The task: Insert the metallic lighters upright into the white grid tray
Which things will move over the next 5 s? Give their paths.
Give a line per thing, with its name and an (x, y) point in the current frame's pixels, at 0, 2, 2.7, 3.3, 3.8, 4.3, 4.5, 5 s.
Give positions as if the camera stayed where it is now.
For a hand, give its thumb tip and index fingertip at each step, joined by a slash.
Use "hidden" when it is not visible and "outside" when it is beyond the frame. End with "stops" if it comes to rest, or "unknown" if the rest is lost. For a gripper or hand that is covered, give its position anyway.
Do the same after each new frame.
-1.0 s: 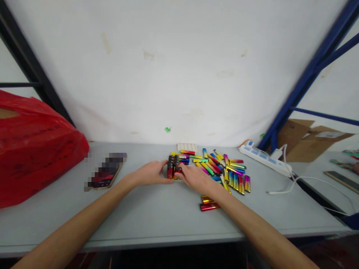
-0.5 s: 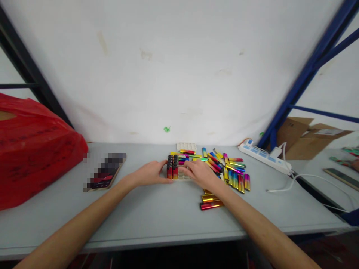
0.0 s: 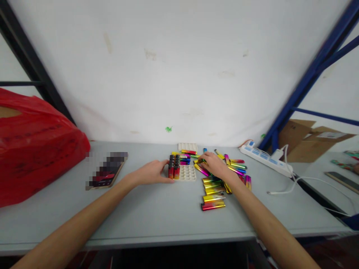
green-gold lighter: (200, 161) hidden (184, 162) stops
blue-gold lighter: (205, 150) (205, 150) (205, 150) (205, 150) (205, 150) (202, 153) (202, 149) (196, 156)

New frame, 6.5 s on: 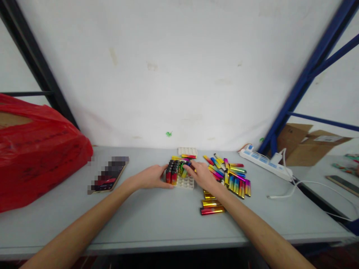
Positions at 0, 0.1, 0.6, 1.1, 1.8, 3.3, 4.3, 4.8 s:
red-gold lighter: (188, 156) (188, 156) (188, 156) (191, 158) (196, 157) (193, 165) (181, 173) (181, 173)
right hand: (183, 166)/(187, 170) (181, 168)/(184, 171) (194, 160)/(194, 164) (194, 162)/(194, 161) (199, 152)/(199, 157) (195, 156)/(190, 166) (191, 160)/(191, 168) (199, 164)/(198, 161)

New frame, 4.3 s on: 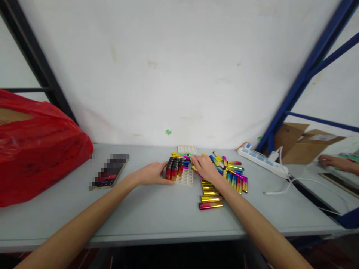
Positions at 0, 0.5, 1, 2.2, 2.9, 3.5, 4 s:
green-gold lighter: hidden (195, 159) (197, 151) (197, 161) (183, 173) stops
right hand: (190, 158)/(191, 166) (198, 162)/(197, 159) (197, 157)/(196, 153) (191, 158)/(197, 167) (181, 168)/(189, 174) (179, 174)/(186, 176) (195, 159)/(198, 164)

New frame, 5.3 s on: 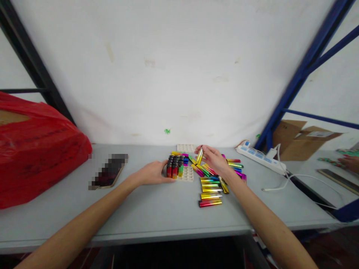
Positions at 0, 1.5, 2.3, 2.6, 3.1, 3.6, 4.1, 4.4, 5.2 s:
silver-gold lighter: (200, 156) (194, 162) (183, 171) (181, 172) (178, 174) stops
green-gold lighter: (192, 159) (192, 159) (192, 159) (192, 159) (192, 159) (192, 160) (198, 153) (200, 149) (196, 160)
right hand: (203, 147)/(199, 149) (187, 161)/(195, 168) (180, 168)/(187, 172) (179, 172)/(185, 174) (178, 175)/(187, 176) (194, 159)/(194, 157) (199, 156)/(198, 154) (198, 152)/(197, 148) (191, 158)/(197, 166)

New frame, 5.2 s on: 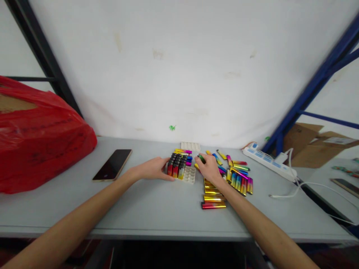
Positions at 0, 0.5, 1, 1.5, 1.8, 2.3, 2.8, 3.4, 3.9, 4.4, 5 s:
green-gold lighter: (200, 159) (191, 164) (190, 161) (189, 162) (189, 162) (189, 162) (189, 162) (189, 162) (189, 162) hidden hidden
magenta-gold lighter: hidden hidden hidden (199, 167) (202, 157) (206, 155) (205, 155) (204, 159) (198, 165) (190, 165) (189, 164)
right hand: (195, 156)/(201, 166) (191, 159)/(195, 165) (188, 164)/(192, 167) (198, 167)/(201, 168) (199, 158)/(201, 162) (199, 153)/(204, 161) (199, 153)/(201, 161) (199, 156)/(204, 164) (193, 159)/(200, 167) (188, 165)/(194, 167) (198, 160)/(201, 165)

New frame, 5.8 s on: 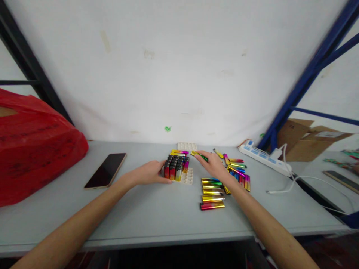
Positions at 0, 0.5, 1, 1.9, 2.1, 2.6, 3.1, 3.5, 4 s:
green-gold lighter: (200, 155) (198, 158) (201, 160) (201, 159) (197, 162) (188, 168) (186, 169) stops
right hand: (196, 156)/(194, 155) (195, 154)/(198, 163) (200, 149)/(203, 165) (200, 150)/(201, 165) unknown

